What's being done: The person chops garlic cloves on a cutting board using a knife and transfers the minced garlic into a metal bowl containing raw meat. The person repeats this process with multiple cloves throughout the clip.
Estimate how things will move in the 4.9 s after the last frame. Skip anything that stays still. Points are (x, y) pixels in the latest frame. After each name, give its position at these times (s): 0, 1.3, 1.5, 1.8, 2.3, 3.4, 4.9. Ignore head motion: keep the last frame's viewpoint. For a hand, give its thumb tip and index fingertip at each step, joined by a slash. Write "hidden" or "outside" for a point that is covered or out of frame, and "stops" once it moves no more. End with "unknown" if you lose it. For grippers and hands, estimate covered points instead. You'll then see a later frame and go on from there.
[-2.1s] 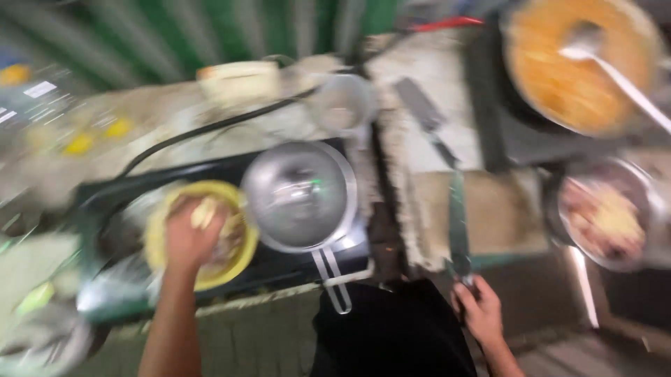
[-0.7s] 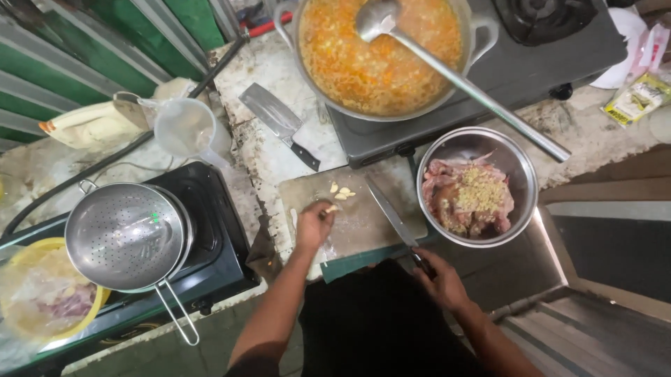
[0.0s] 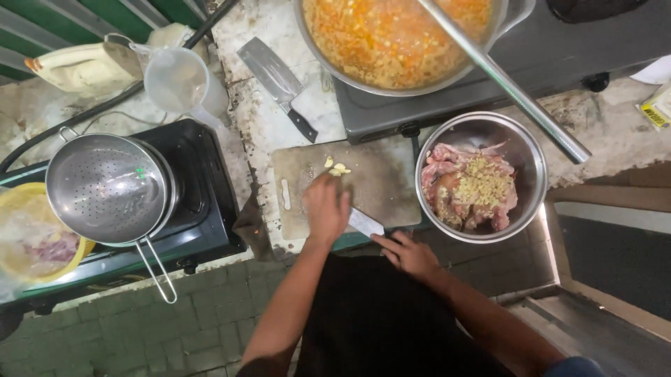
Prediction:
pointed chef's knife: (369, 225) (364, 225) (363, 220) (355, 215) (385, 203) (383, 209) (381, 211)
left hand: (349, 189)/(341, 180) (370, 183)/(368, 166) (323, 193)/(322, 186) (351, 227)/(338, 212) (323, 189)/(315, 182) (355, 195)/(352, 194) (354, 201)/(354, 193)
right hand: (384, 250)/(372, 236) (383, 248)/(375, 237) (381, 248)/(369, 231) (378, 251)/(370, 230) (400, 249)/(401, 226) (402, 245)/(394, 228) (402, 247)/(397, 232)

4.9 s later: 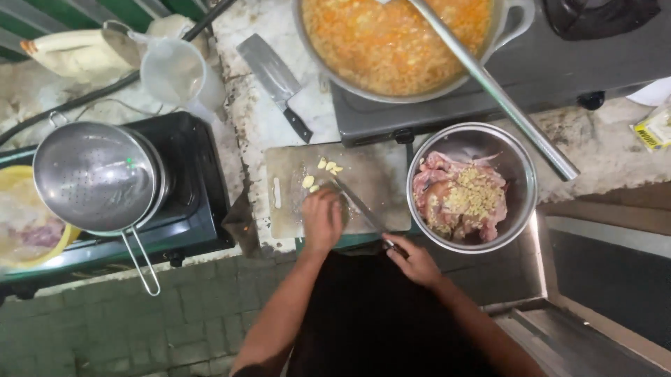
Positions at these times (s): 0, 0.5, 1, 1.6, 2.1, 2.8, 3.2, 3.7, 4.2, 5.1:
pointed chef's knife: (369, 215) (358, 228) (352, 228) (381, 223) (389, 222) (377, 226) (376, 224) (374, 226) (373, 226) (372, 234)
peeled garlic cloves: (323, 172) (323, 172) (323, 171) (321, 176) (331, 169) (318, 179) (318, 179) (318, 179) (318, 179) (314, 185)
left hand: (342, 204)/(342, 196) (348, 214)/(343, 205) (312, 189)/(306, 187) (309, 193)/(306, 184) (322, 176)/(323, 169) (386, 186)/(384, 170) (387, 188)/(389, 172) (392, 184)/(392, 169) (356, 222)/(350, 209) (310, 203)/(310, 196)
right hand: (388, 252)/(384, 237) (383, 256)/(375, 238) (378, 259)/(370, 242) (399, 261)/(395, 242) (402, 262)/(400, 245) (390, 257)/(381, 244) (390, 255)/(383, 245) (388, 254)/(380, 237) (385, 255)/(382, 236) (386, 274)/(384, 254)

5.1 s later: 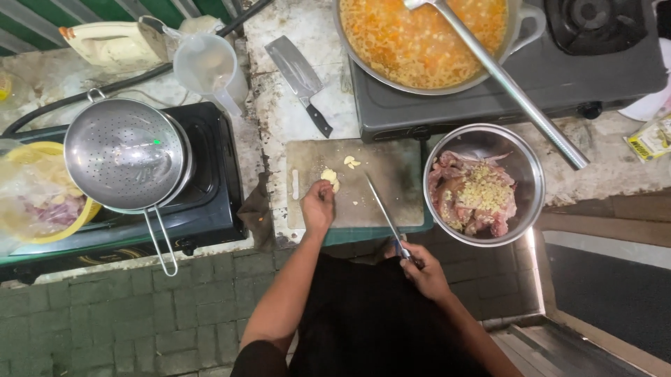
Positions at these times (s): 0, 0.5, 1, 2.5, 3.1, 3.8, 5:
pointed chef's knife: (390, 223) (388, 215) (399, 203) (396, 221) (392, 211) (366, 221) (407, 206)
left hand: (331, 190)/(331, 184) (341, 186)/(343, 181) (347, 171)/(347, 163) (408, 180)/(413, 160) (361, 198)/(363, 192) (336, 188)/(329, 184) (389, 197)/(387, 192)
right hand: (404, 261)/(402, 242) (401, 255)/(400, 235) (410, 243)/(410, 222) (403, 242)/(397, 226) (409, 244)/(404, 227) (387, 243)/(376, 225) (413, 246)/(411, 227)

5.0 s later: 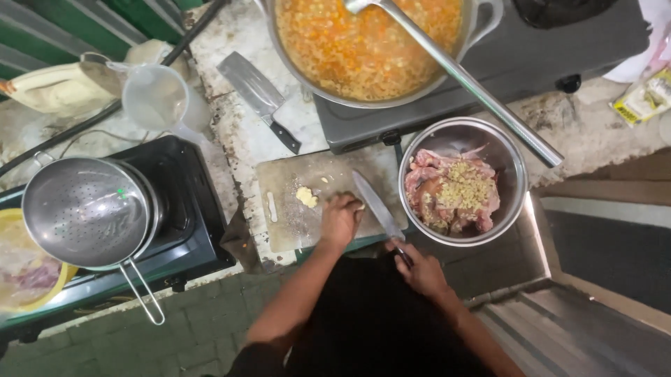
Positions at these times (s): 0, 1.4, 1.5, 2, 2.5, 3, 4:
pointed chef's knife: (385, 218) (379, 218) (372, 219) (344, 238) (372, 222) (379, 225) (376, 227)
left hand: (365, 212)/(362, 206) (337, 203)/(338, 196) (347, 209)/(347, 201) (309, 207)/(306, 204) (306, 199)/(304, 201) (324, 185)/(326, 182) (380, 179)/(378, 167)
right hand: (395, 258)/(392, 239) (395, 254)/(389, 232) (394, 251)/(385, 228) (369, 260)/(356, 240) (394, 259)/(387, 237) (390, 263)/(385, 239) (390, 257)/(378, 238)

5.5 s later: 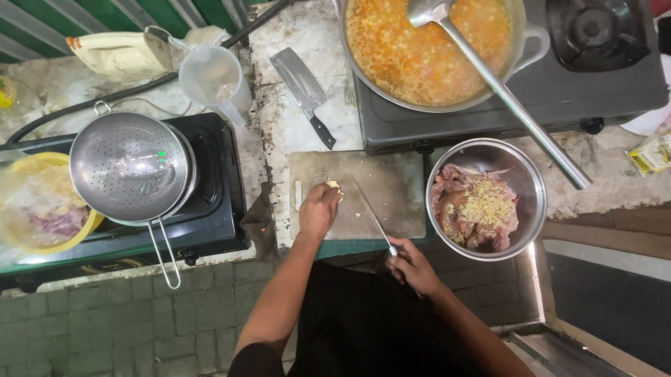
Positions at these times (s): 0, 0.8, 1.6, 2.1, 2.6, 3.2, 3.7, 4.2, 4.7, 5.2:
pointed chef's knife: (377, 224) (368, 229) (373, 229) (356, 203) (353, 207) (354, 211) (356, 213) (357, 213) (356, 217) (354, 207)
peeled garlic cloves: (333, 187) (340, 196) (352, 208) (354, 210) (355, 209) (357, 214) (354, 206) stops
left hand: (340, 195)/(336, 191) (346, 204)/(343, 197) (355, 217)/(353, 213) (355, 219)/(355, 215) (356, 219)/(356, 215) (357, 223)/(357, 219) stops
right hand: (394, 258)/(388, 240) (383, 259)/(375, 245) (390, 253)/(388, 249) (368, 231)/(374, 238) (371, 239)/(375, 234) (367, 243)/(373, 235) (371, 245)/(376, 243) (368, 240)/(374, 241) (370, 247)/(374, 238) (366, 235)/(372, 235)

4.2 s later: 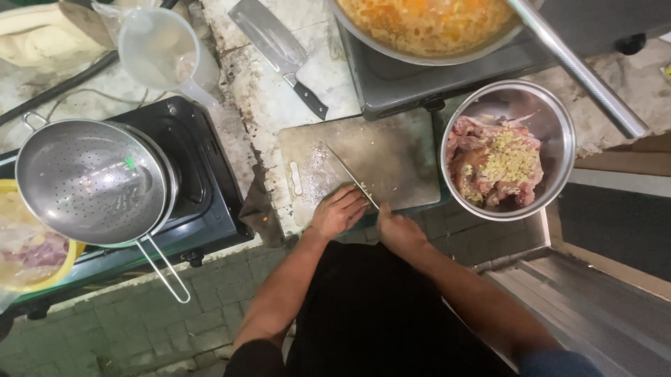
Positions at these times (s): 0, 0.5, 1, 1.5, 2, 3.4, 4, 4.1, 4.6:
pointed chef's knife: (363, 188) (363, 192) (360, 184) (356, 186) (354, 186) (358, 193) (352, 185) (347, 177) (345, 179)
right hand: (380, 218)/(386, 216) (383, 222)/(385, 212) (378, 215)/(384, 212) (373, 216)/(379, 213) (376, 217)/(379, 211) (376, 223)/(383, 216) (369, 222)/(376, 208) (367, 212)/(372, 201) (367, 209)/(370, 202)

